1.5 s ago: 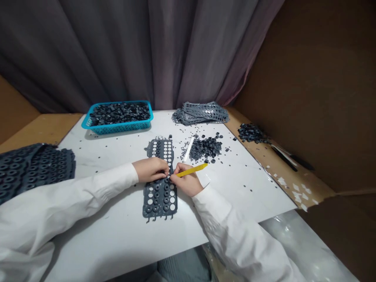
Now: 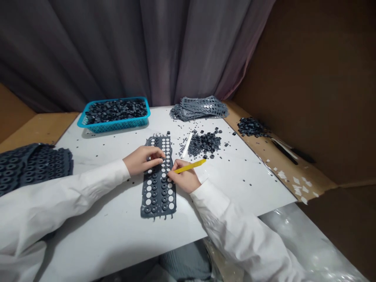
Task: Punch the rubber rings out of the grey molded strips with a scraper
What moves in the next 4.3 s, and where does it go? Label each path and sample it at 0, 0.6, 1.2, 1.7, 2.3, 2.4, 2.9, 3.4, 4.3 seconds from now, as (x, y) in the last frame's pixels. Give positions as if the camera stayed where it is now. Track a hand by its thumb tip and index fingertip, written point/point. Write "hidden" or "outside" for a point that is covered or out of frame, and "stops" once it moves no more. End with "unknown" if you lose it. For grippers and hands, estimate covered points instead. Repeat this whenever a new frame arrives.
yellow scraper: (190, 166) (193, 165) (193, 166) (191, 170) (190, 169) (192, 170) (192, 174) (191, 174) (203, 167)
handful of dark rubber rings: hidden (158, 165) (147, 170) hidden hidden hidden hidden hidden hidden
left hand: (163, 162)/(164, 161) (158, 162)/(163, 166) (150, 155)/(150, 164) (163, 183)/(167, 181) (158, 159)/(159, 160) (157, 164)/(159, 165) (163, 187)/(164, 188) (158, 156)/(158, 157) (98, 107)/(97, 102)
right hand: (170, 173)/(174, 174) (171, 170)/(175, 171) (172, 173)/(176, 172) (171, 177)/(175, 177) (171, 178)/(175, 178) (172, 179)/(177, 179) (172, 184)/(177, 184) (172, 184)/(176, 184) (180, 172)/(184, 172)

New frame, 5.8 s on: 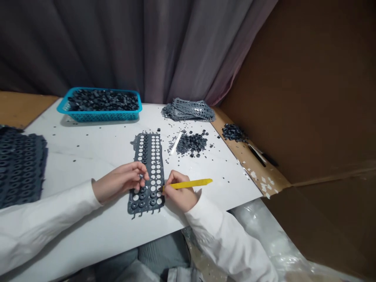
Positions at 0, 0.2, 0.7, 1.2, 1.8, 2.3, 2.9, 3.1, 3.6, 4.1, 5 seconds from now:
yellow scraper: (189, 184) (189, 191) (187, 193) (186, 194) (188, 199) (188, 201) (187, 201) (187, 201) (187, 201) (188, 201) (190, 195)
left hand: (141, 175)/(146, 172) (144, 186)/(149, 186) (155, 195)/(155, 197) (152, 179)/(153, 182) (154, 203)/(156, 201) (156, 199)/(153, 205) (154, 200)/(155, 205) (153, 185)/(155, 187) (143, 173)/(143, 181) (143, 165)/(140, 174) (86, 82)/(84, 81)
right hand: (164, 187)/(168, 187) (165, 194)/(169, 195) (164, 194)/(166, 195) (164, 193)/(167, 196) (164, 200)/(169, 202) stops

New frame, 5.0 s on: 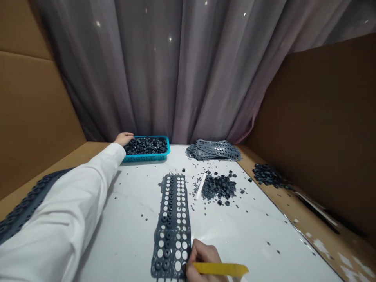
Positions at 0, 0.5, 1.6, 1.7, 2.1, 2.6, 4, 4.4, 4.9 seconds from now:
yellow scraper: (225, 265) (226, 259) outside outside (210, 281) outside (210, 269) (210, 260) (207, 259)
grey molded rubber strip: (173, 222) (173, 222) (173, 218) (173, 219) (173, 217) (173, 218) (174, 215) (173, 220) (173, 219)
left hand: (136, 134)/(134, 133) (152, 173)/(151, 168) (170, 264)/(166, 272) (171, 262)/(167, 271) (166, 250)/(164, 256) (163, 269)/(167, 263) (173, 250)/(169, 259) (161, 234)/(163, 231) (173, 248)/(169, 255)

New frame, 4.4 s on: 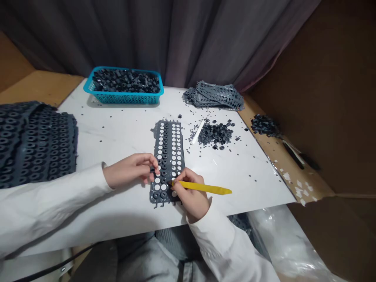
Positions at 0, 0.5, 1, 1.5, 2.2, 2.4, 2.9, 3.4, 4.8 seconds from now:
yellow scraper: (201, 187) (199, 187) (208, 183) (198, 178) (198, 177) (224, 181) (198, 159) stops
handful of dark rubber rings: hidden hidden hidden hidden (143, 133) (151, 155) hidden hidden (151, 161)
left hand: (156, 171)/(158, 169) (167, 181)/(164, 185) (154, 156)/(155, 157) (165, 175)/(170, 176) (157, 139)/(157, 142) (155, 150)/(156, 150) (166, 168)/(169, 168) (165, 162)/(163, 168) (162, 163)/(160, 164)
right hand: (175, 182)/(178, 185) (174, 181)/(175, 185) (176, 176)/(179, 180) (174, 173)/(176, 176) (174, 176)/(177, 178) (183, 171)/(186, 174) (175, 165)/(178, 165) (173, 166)/(178, 167) (174, 162)/(177, 163)

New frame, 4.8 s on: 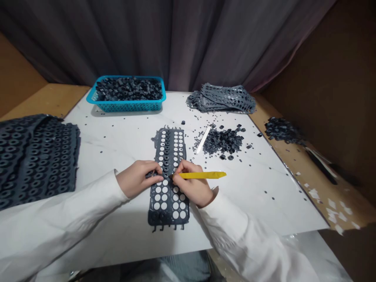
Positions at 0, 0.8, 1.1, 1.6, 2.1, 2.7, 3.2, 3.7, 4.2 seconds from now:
yellow scraper: (201, 175) (202, 176) (203, 177) (202, 176) (200, 175) (200, 168) stops
handful of dark rubber rings: (151, 174) (147, 172) (145, 171) hidden hidden (148, 162) stops
left hand: (163, 177)/(161, 177) (159, 174)/(162, 174) (156, 175)/(159, 177) (161, 171)/(167, 171) (167, 173)/(165, 179) (159, 158)/(158, 158) (159, 157)/(164, 157) (157, 155)/(166, 158) (164, 162)/(160, 167)
right hand: (176, 175)/(178, 177) (176, 176)/(178, 177) (176, 176)/(179, 177) (176, 176)/(179, 177) (175, 176)/(179, 178) (176, 168)/(178, 170) stops

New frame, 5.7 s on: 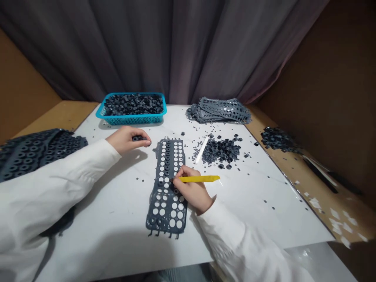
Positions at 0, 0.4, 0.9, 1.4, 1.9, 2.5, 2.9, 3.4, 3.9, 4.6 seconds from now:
yellow scraper: (197, 179) (196, 181) (195, 180) (207, 184) (217, 191) (218, 191) (218, 191) (218, 183) (200, 166) (192, 170)
handful of dark rubber rings: (139, 139) (148, 133) (161, 125) (164, 133) (191, 161) (192, 161) (186, 151) (140, 101) hidden hidden
left hand: (149, 142)/(149, 141) (148, 102)/(147, 102) (164, 117)/(167, 122) (171, 125)/(169, 132) (194, 153)/(187, 163) (196, 154)/(189, 164) (189, 142)/(185, 150) (146, 102)/(146, 97) (134, 105)/(124, 96) (164, 174)/(171, 171)
right hand: (176, 179)/(179, 181) (177, 180)/(179, 183) (177, 181)/(178, 184) (184, 169)/(182, 169) (194, 167)/(213, 171) (198, 167)/(216, 173) (198, 167)/(215, 172) (205, 159)/(210, 164) (187, 160)/(178, 162) (179, 164)/(177, 174)

